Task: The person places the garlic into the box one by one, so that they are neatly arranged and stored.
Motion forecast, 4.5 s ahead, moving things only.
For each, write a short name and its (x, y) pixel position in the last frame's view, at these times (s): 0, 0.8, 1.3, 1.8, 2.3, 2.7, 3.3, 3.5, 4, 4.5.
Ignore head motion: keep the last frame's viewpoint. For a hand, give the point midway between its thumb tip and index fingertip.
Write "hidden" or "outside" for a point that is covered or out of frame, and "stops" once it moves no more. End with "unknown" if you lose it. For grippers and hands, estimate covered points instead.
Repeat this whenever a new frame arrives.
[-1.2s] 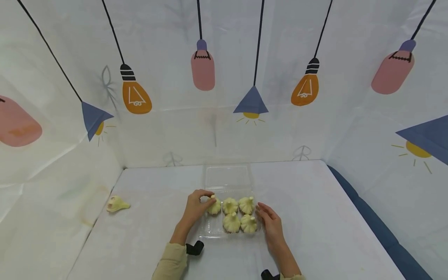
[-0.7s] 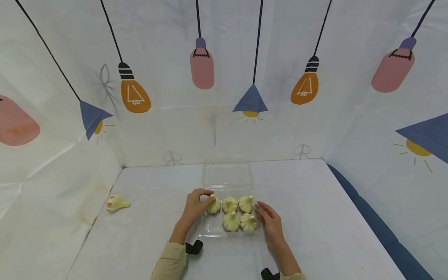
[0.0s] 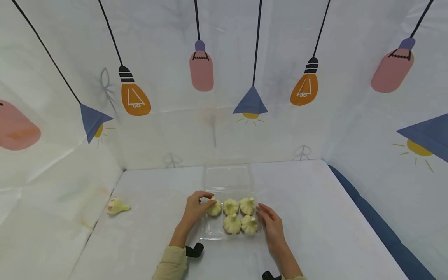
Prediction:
left hand: (214, 201) (214, 201) (213, 200) (210, 199) (201, 199) (190, 201) (171, 204) (162, 205) (139, 204) (119, 200)

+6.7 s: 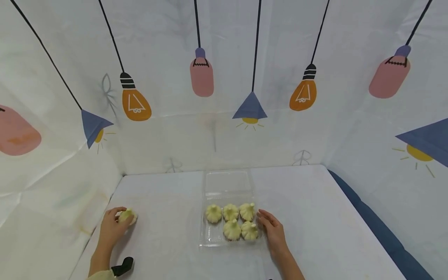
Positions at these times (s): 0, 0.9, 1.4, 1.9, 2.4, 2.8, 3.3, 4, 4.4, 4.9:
white garlic bulb: (127, 217) (151, 221) (165, 225) (177, 225) (185, 225) (194, 225) (202, 225) (211, 227) (214, 229) (215, 230)
left hand: (126, 216) (144, 217) (160, 219) (173, 221) (183, 221) (192, 221) (201, 220) (210, 223) (213, 226) (215, 226)

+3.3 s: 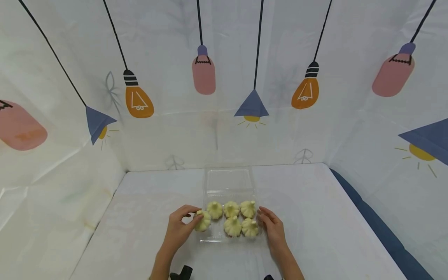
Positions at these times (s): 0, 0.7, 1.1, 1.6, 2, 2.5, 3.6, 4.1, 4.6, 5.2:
white garlic bulb: (202, 221) (211, 223) (215, 224) (216, 221) (215, 222) (214, 223) (212, 225) (210, 224) stops
left hand: (201, 216) (211, 220) (214, 222) (215, 222) (216, 224) (216, 225) (215, 226) (213, 223) (200, 206) (196, 187)
right hand: (262, 213) (263, 213) (262, 213) (262, 212) (262, 212) (262, 212) (262, 213) (264, 209) (265, 198) (260, 183)

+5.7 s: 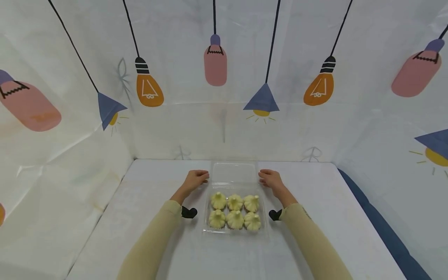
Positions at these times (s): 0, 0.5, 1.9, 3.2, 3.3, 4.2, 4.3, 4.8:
clear plastic clamshell box: (234, 204) (234, 203) (234, 190) (233, 197) stops
left hand: (208, 175) (207, 175) (206, 167) (201, 181) (200, 182) (202, 198) (203, 199) (204, 204)
right hand: (261, 174) (260, 172) (267, 158) (266, 185) (266, 187) (266, 205) (266, 206) (264, 210)

